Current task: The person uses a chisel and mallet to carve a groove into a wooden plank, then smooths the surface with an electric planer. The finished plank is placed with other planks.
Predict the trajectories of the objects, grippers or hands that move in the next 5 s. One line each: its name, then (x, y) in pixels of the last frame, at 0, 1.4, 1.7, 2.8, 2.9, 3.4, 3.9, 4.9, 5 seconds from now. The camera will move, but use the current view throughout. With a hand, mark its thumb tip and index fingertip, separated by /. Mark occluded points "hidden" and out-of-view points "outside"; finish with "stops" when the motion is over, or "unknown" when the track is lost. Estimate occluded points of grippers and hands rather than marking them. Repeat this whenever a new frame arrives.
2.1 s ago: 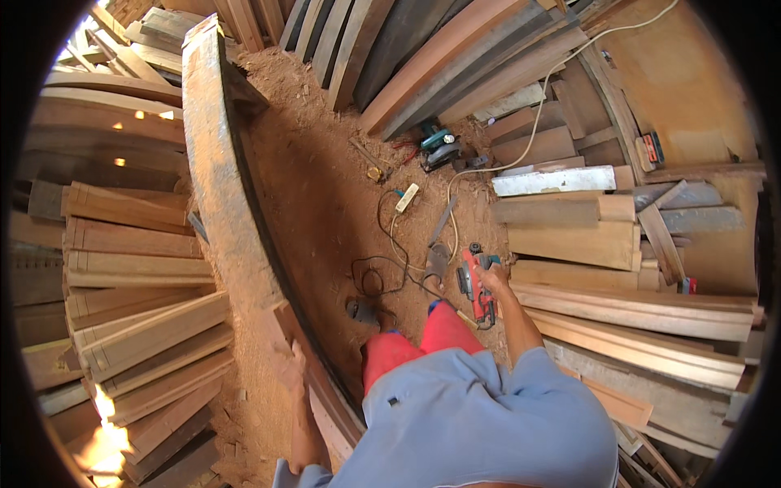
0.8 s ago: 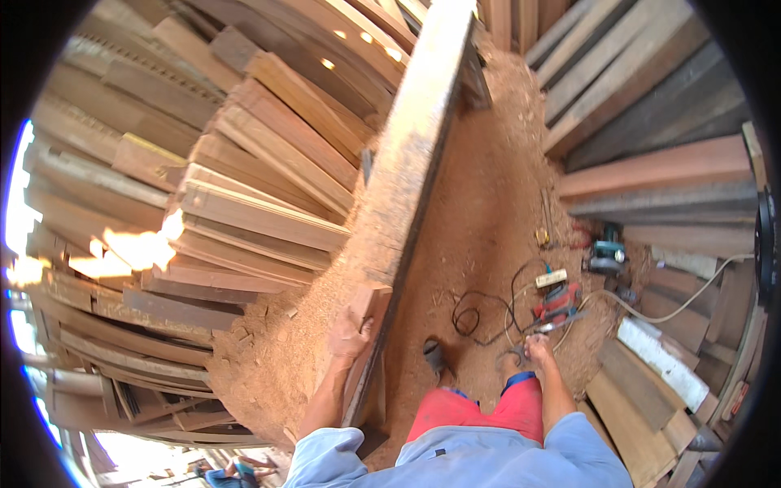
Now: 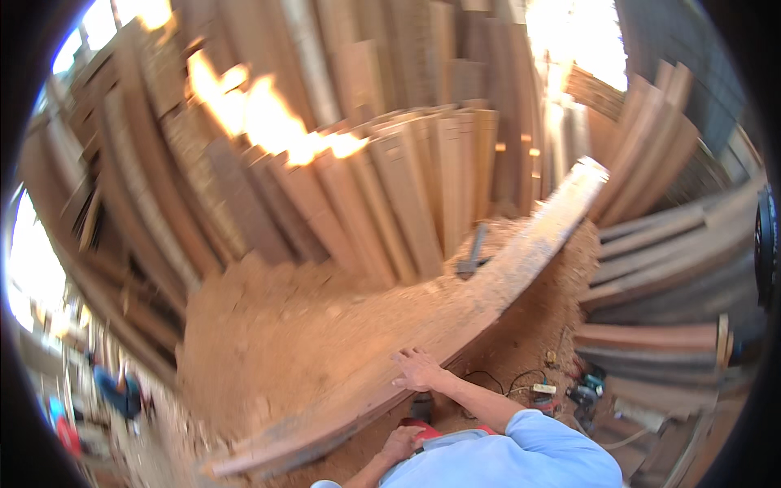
reddish-brown grooved wooden plank: (336, 412) (374, 415) (374, 386) (450, 444) (454, 455) (499, 476) (592, 484) hidden hidden
left hand: (422, 436)/(422, 425) (346, 418)/(359, 407) (370, 386)/(368, 379) (447, 378)/(474, 377) (461, 396)/(487, 396) (504, 474)/(523, 465) outside outside outside
right hand: (403, 379)/(404, 359) (475, 419)/(485, 410) (467, 424)/(473, 419) outside outside outside outside unknown

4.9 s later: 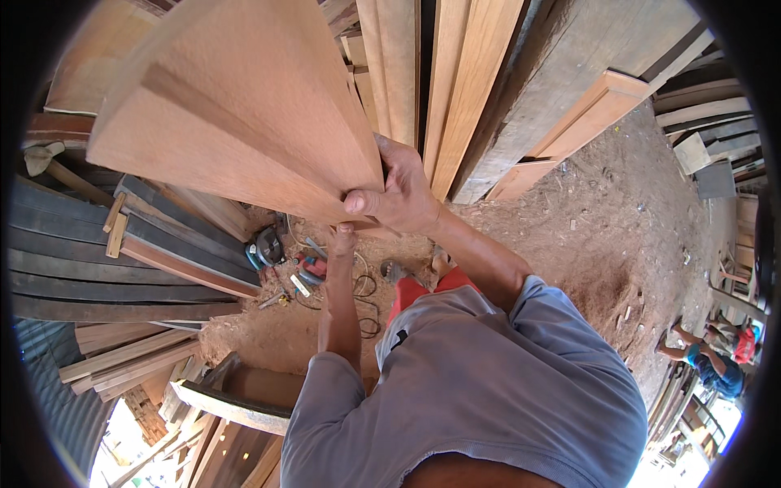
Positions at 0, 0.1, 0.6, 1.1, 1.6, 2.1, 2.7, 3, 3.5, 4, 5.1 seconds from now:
reddish-brown grooved wooden plank: (299, 152) (309, 156) (352, 159) (399, 98) (399, 83) (408, 83) (425, 80) (425, 82) (423, 84) (417, 85) (412, 69)
left hand: (345, 221)/(327, 190) (350, 216)/(333, 188) (365, 192)/(348, 166) (393, 123)/(366, 102) (415, 84)/(358, 52) (428, 97)/(377, 58) (423, 103)/(390, 53) (426, 110)/(393, 60) (420, 107)/(391, 58) (419, 105)/(387, 56) (425, 82)/(396, 33)
right hand: (342, 205)/(336, 158) (347, 202)/(345, 160) (375, 188)/(388, 154) (442, 203)/(451, 188) (468, 139)/(489, 120) (461, 106)/(507, 112) (480, 116)/(509, 120) (490, 123)/(513, 124) (478, 111)/(506, 124) (472, 105)/(505, 120) (476, 110)/(504, 122)

